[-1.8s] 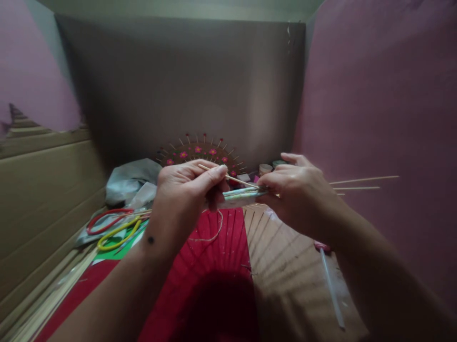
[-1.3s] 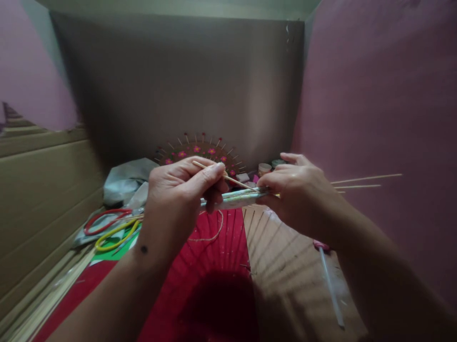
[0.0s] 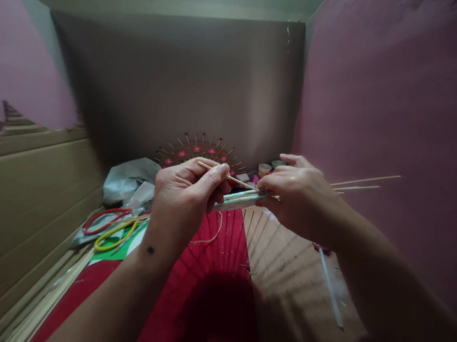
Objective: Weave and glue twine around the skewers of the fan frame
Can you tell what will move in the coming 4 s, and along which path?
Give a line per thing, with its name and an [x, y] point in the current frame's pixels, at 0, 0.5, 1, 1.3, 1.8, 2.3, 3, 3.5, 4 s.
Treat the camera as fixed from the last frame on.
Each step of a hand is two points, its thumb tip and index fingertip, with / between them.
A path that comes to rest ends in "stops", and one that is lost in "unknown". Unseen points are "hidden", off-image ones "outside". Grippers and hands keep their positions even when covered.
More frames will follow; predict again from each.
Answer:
right hand: [269, 193]/[263, 199] [261, 193]/[262, 196] [264, 193]/[264, 197] stops

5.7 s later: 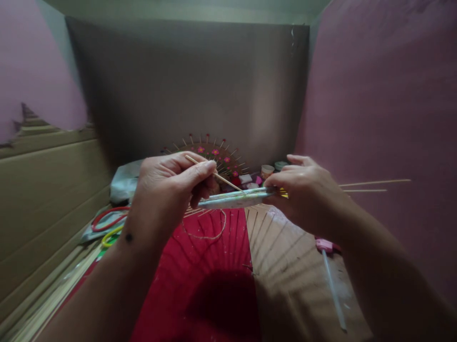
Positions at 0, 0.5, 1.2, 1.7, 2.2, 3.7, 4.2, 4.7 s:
right hand: [266, 192]/[269, 198] [267, 192]/[271, 196] [251, 192]/[247, 189] [248, 197]/[249, 194] [252, 193]/[251, 194] [253, 193]/[255, 197] [252, 195]/[253, 197] [250, 196]/[251, 197]

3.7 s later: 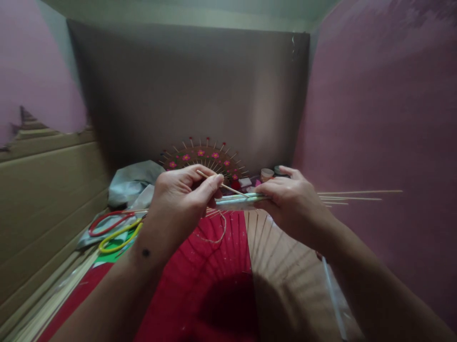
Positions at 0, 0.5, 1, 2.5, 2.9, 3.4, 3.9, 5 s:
short wooden stick: [222, 184] [213, 181] [225, 184] [227, 183] [232, 187] [230, 185] [223, 182] [218, 183]
left hand: [223, 177]/[223, 191] [216, 174]/[216, 188] [225, 176]/[225, 189] [227, 177]/[229, 190] [229, 179]/[233, 191] [231, 179]/[233, 189] [223, 176]/[223, 191] [222, 175]/[221, 191]

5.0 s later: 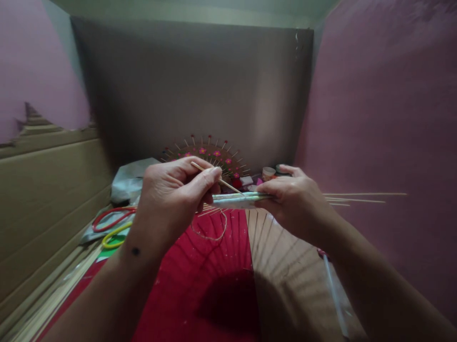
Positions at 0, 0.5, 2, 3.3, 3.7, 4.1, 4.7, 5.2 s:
short wooden stick: [218, 179] [224, 183] [218, 178] [206, 175] [209, 175] [217, 174] [224, 178] [207, 173]
left hand: [222, 171]/[221, 186] [226, 179]/[227, 189] [221, 170]/[222, 185] [209, 165]/[206, 182] [211, 167]/[210, 182] [217, 166]/[217, 182] [225, 172]/[226, 184] [208, 165]/[207, 180]

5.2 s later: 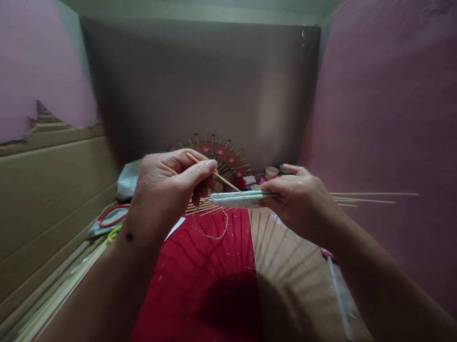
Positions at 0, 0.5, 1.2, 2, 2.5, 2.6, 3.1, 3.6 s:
semicircular fan frame with skewers: [246, 199] [245, 198] [247, 196] [247, 198] [248, 198] [248, 198] [249, 198] [250, 183]
short wooden stick: [214, 173] [213, 174] [207, 171] [194, 169] [202, 172] [200, 170] [206, 174] [193, 173]
left hand: [216, 165]/[215, 180] [216, 166]/[216, 181] [211, 163]/[208, 178] [199, 159]/[195, 172] [206, 162]/[201, 179] [205, 161]/[201, 177] [209, 167]/[207, 179] [195, 158]/[196, 172]
right hand: [262, 197]/[262, 198] [261, 196]/[262, 198] [262, 194]/[264, 198] [262, 195]/[263, 198] [263, 194]/[263, 198] [263, 194]/[263, 198] [263, 192]/[265, 197] [265, 182]/[267, 182]

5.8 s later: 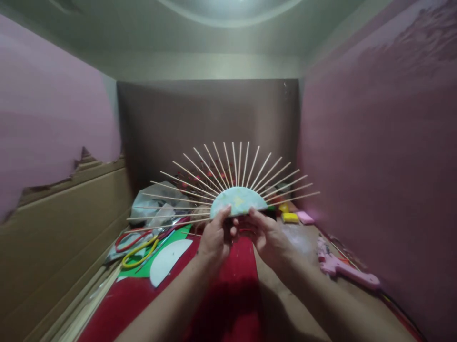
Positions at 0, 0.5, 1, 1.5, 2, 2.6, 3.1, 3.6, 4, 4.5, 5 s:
semicircular fan frame with skewers: [239, 200] [256, 210] [252, 223] [258, 220] [254, 217] [255, 226] [255, 225] [251, 227] [250, 229] [252, 226] [247, 221]
jute twine strand: [226, 251] [226, 251] [226, 251] [226, 251] [226, 251] [218, 261] [215, 256] [213, 266] [205, 252] [214, 254] [219, 244]
right hand: [248, 213]/[242, 213] [257, 211]/[259, 211] [259, 220]/[256, 216] [251, 225]/[251, 221] [249, 217]/[251, 211] [247, 236]/[250, 226] [251, 233]/[254, 220] [251, 236]/[253, 222] [250, 237]/[255, 231] [252, 237]/[253, 230] [247, 239]/[258, 233]

